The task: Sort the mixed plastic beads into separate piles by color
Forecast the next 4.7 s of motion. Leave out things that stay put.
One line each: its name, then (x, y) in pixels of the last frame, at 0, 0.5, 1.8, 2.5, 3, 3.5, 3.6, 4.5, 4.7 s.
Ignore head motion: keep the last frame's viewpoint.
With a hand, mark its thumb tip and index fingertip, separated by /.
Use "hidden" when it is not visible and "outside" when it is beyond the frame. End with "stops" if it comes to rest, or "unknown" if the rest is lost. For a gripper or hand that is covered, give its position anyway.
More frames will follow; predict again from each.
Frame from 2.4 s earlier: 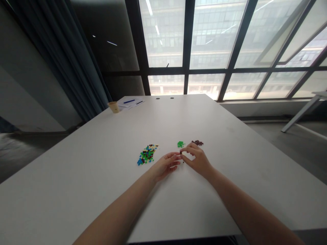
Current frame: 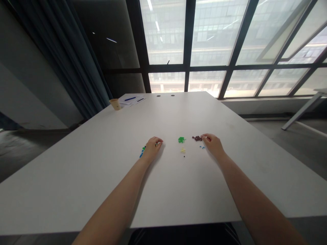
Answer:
tiny translucent bead: (162, 142) (173, 144) (178, 150) (185, 156) (186, 163) (187, 166) stops
left hand: (161, 143)/(163, 143) (173, 145)/(174, 146) (178, 154)/(179, 153) (175, 147)/(177, 148) (174, 146)/(174, 147) (157, 137)/(159, 137) (155, 140)/(158, 139) (159, 142)/(161, 143) (164, 143)/(164, 144)
right hand: (203, 136)/(202, 137) (197, 138)/(195, 140) (183, 152)/(178, 149) (188, 158)/(185, 158) (188, 164)/(185, 163) (189, 159)/(186, 159) (190, 153)/(187, 154) (196, 142)/(194, 143) (196, 142)/(194, 142)

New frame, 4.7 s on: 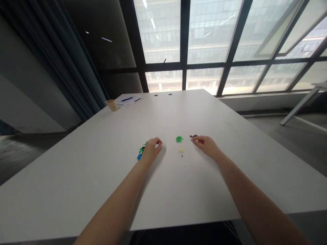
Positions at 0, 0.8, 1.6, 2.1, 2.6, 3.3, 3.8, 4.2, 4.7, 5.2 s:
pale yellow bead: (161, 142) (176, 151) (185, 147) hidden hidden hidden hidden hidden hidden hidden
brown bead: hidden hidden hidden hidden hidden (154, 142) (171, 146) (175, 144) (177, 146) (180, 149)
left hand: (162, 144)/(162, 145) (175, 151)/(173, 146) (174, 146)/(174, 146) (166, 141)/(167, 141) (155, 143)/(157, 140) (154, 142)/(155, 143) (170, 146)/(169, 146) (171, 146)/(171, 146) (172, 148)/(172, 146) (178, 153)/(176, 149)
right hand: (194, 141)/(191, 142) (179, 152)/(177, 150) (187, 146)/(185, 147) (188, 145)/(184, 145) (192, 141)/(189, 141) (192, 140)/(190, 141) (193, 140)/(190, 140) (187, 145)/(184, 145) (184, 146)/(180, 145) (183, 148)/(180, 149)

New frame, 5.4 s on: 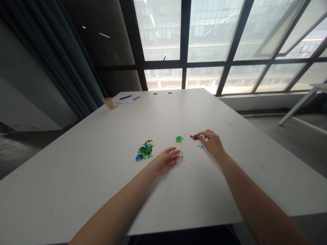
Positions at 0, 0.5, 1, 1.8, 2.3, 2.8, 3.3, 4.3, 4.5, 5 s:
brown bead: (197, 135) (203, 140) hidden hidden hidden hidden hidden hidden hidden hidden
pale yellow bead: hidden hidden hidden (157, 143) (171, 147) (176, 153) (178, 154) (182, 148) hidden hidden
left hand: (177, 152)/(176, 149) (174, 150)/(172, 146) (143, 134)/(144, 133) (158, 144)/(159, 144) (170, 147)/(170, 147) (176, 152)/(175, 153) (178, 155)/(178, 157) (173, 148)/(173, 146) (167, 144)/(166, 141) (153, 142)/(153, 141)
right hand: (200, 136)/(197, 135) (203, 139)/(202, 140) (207, 134)/(210, 142) (202, 135)/(208, 143) (196, 137)/(204, 144) (185, 148)/(186, 151) (182, 158)/(179, 154) (184, 149)/(182, 148) (186, 147)/(183, 146) (195, 139)/(191, 139)

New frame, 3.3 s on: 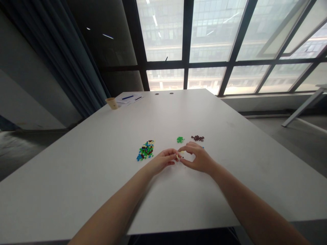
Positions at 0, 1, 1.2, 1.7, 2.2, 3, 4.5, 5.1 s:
pale yellow bead: (179, 154) (183, 149) hidden hidden hidden hidden hidden hidden
pale yellow bead: hidden hidden hidden hidden (154, 144) (172, 147) (183, 149) (185, 150)
left hand: (178, 156)/(179, 157) (174, 149)/(174, 146) (168, 144)/(167, 141) (154, 142)/(154, 141) (154, 144)/(154, 144) (171, 146)/(169, 145) (174, 147)/(174, 148) (172, 145)/(172, 147)
right hand: (182, 158)/(179, 155) (185, 150)/(183, 148) (187, 147)/(184, 146) (196, 140)/(192, 140) (196, 138)/(193, 138) (196, 138)/(192, 139) (185, 151)/(183, 147) (187, 151)/(186, 149)

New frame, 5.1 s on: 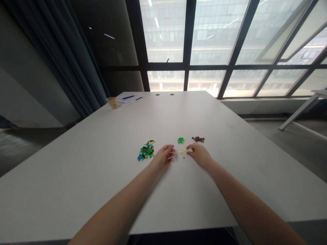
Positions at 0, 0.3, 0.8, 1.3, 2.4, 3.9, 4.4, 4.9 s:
pale yellow bead: hidden hidden hidden (152, 142) (178, 153) (179, 150) (179, 150) hidden
left hand: (173, 146)/(173, 147) (167, 143)/(167, 143) (150, 140)/(152, 139) (152, 142)/(153, 143) (176, 154)/(170, 151) (173, 147)/(172, 142) (173, 147)/(172, 142) (152, 141)/(153, 140)
right hand: (188, 152)/(186, 150) (188, 152)/(187, 150) (202, 138)/(207, 145) (203, 137)/(209, 144) (188, 146)/(195, 155) (180, 150)/(179, 149) (179, 150)/(180, 149) (197, 138)/(198, 144)

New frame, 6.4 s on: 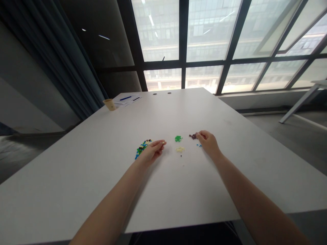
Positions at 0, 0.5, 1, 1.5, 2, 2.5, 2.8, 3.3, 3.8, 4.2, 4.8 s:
pale yellow bead: (166, 142) (170, 145) (172, 147) (176, 149) (185, 143) (182, 144) hidden hidden hidden hidden hidden
white bead: hidden hidden hidden hidden hidden hidden hidden hidden (155, 142) (162, 142) (173, 150)
left hand: (164, 143)/(164, 143) (167, 144)/(167, 145) (170, 144)/(169, 147) (175, 149)/(175, 150) (167, 143)/(170, 146) (166, 143)/(170, 146) (154, 136)/(157, 138) (153, 142)/(155, 140) (155, 143)/(157, 141) (160, 145)/(164, 142) (174, 149)/(174, 150)
right hand: (197, 134)/(200, 140) (197, 134)/(199, 140) (191, 138)/(192, 141) (177, 151)/(174, 151) (187, 143)/(185, 142) (185, 144)/(182, 144) (190, 139)/(186, 136) (193, 137)/(190, 135) (193, 136)/(189, 135) (193, 136)/(188, 136) (190, 138)/(187, 137)

